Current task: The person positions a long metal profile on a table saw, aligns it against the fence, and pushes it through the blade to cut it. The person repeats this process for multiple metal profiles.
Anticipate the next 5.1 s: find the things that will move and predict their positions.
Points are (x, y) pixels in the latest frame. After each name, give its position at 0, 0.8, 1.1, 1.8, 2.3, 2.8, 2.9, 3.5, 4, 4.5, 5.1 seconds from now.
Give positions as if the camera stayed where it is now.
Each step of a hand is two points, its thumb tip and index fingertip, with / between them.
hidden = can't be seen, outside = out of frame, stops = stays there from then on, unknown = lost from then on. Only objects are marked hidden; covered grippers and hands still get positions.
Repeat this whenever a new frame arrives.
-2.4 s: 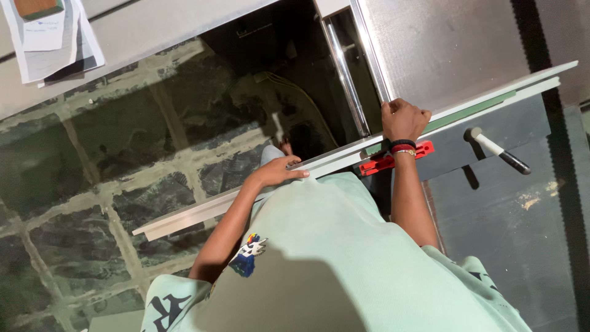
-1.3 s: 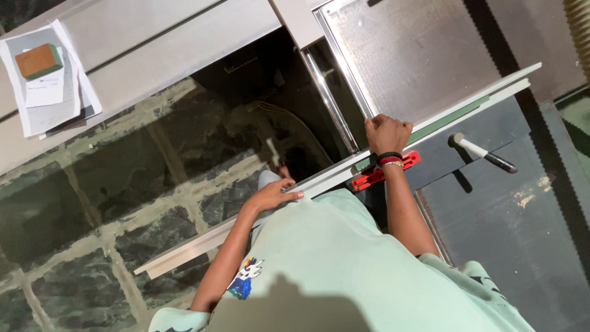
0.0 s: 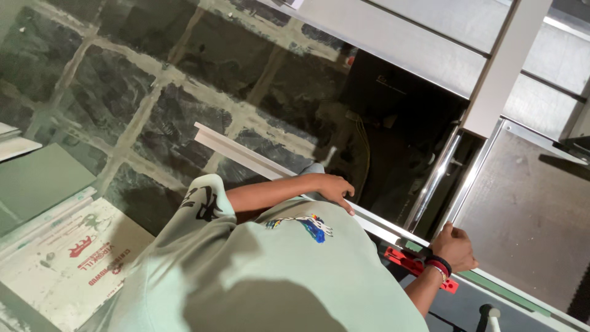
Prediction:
right hand: (450, 223)/(452, 231) (450, 218)/(450, 226) (455, 218)/(454, 225) (462, 216)/(458, 224) (462, 217)/(459, 224) (461, 217)/(457, 224) (461, 217)/(458, 225) stops

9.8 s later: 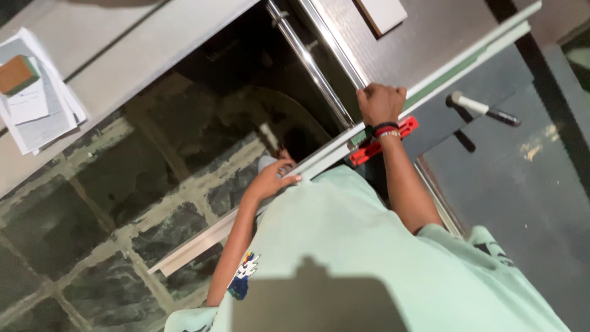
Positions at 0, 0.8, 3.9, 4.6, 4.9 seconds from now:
green-faced wooden strip: (423, 92) (423, 92) hidden hidden (503, 77)
left hand: (300, 180)/(292, 165) (316, 178)/(303, 153) (322, 174)/(313, 170) (315, 174)/(308, 172) (318, 166)/(307, 162)
right hand: (358, 90)/(364, 96) (449, 110)/(455, 112) (458, 57)/(468, 57) unknown

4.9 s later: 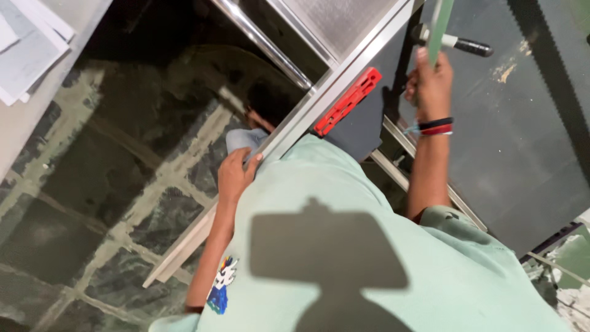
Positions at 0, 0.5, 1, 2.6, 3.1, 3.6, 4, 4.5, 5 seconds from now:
green-faced wooden strip: (443, 11) (410, 7) outside outside outside outside outside outside outside
left hand: (259, 154)/(249, 151) (260, 152)/(247, 147) (265, 155)/(249, 142) (260, 156)/(246, 142) (257, 159)/(244, 148) (254, 168)/(241, 156) (256, 158)/(241, 143) (258, 154)/(243, 140) (264, 155)/(249, 141)
right hand: (423, 50)/(420, 56) (385, 62)/(399, 64) (386, 58)/(400, 60) (380, 70)/(399, 65) unknown

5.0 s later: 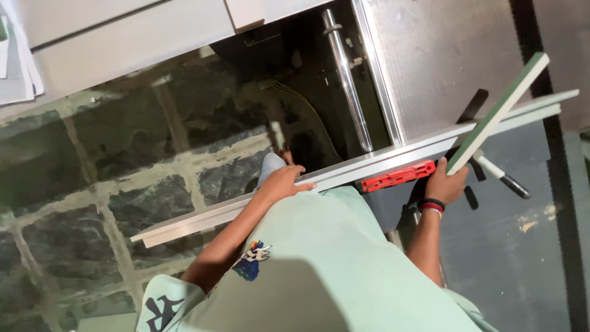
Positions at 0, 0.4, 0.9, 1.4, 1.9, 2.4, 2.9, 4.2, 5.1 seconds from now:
green-faced wooden strip: (498, 113) (500, 108) (498, 106) (476, 110) (415, 99) (422, 93) (427, 94) stops
right hand: (443, 158)/(454, 164) (444, 155)/(453, 162) (445, 154)/(454, 160) (442, 158)/(452, 159) (423, 158)/(439, 148) (422, 156)/(439, 154) stops

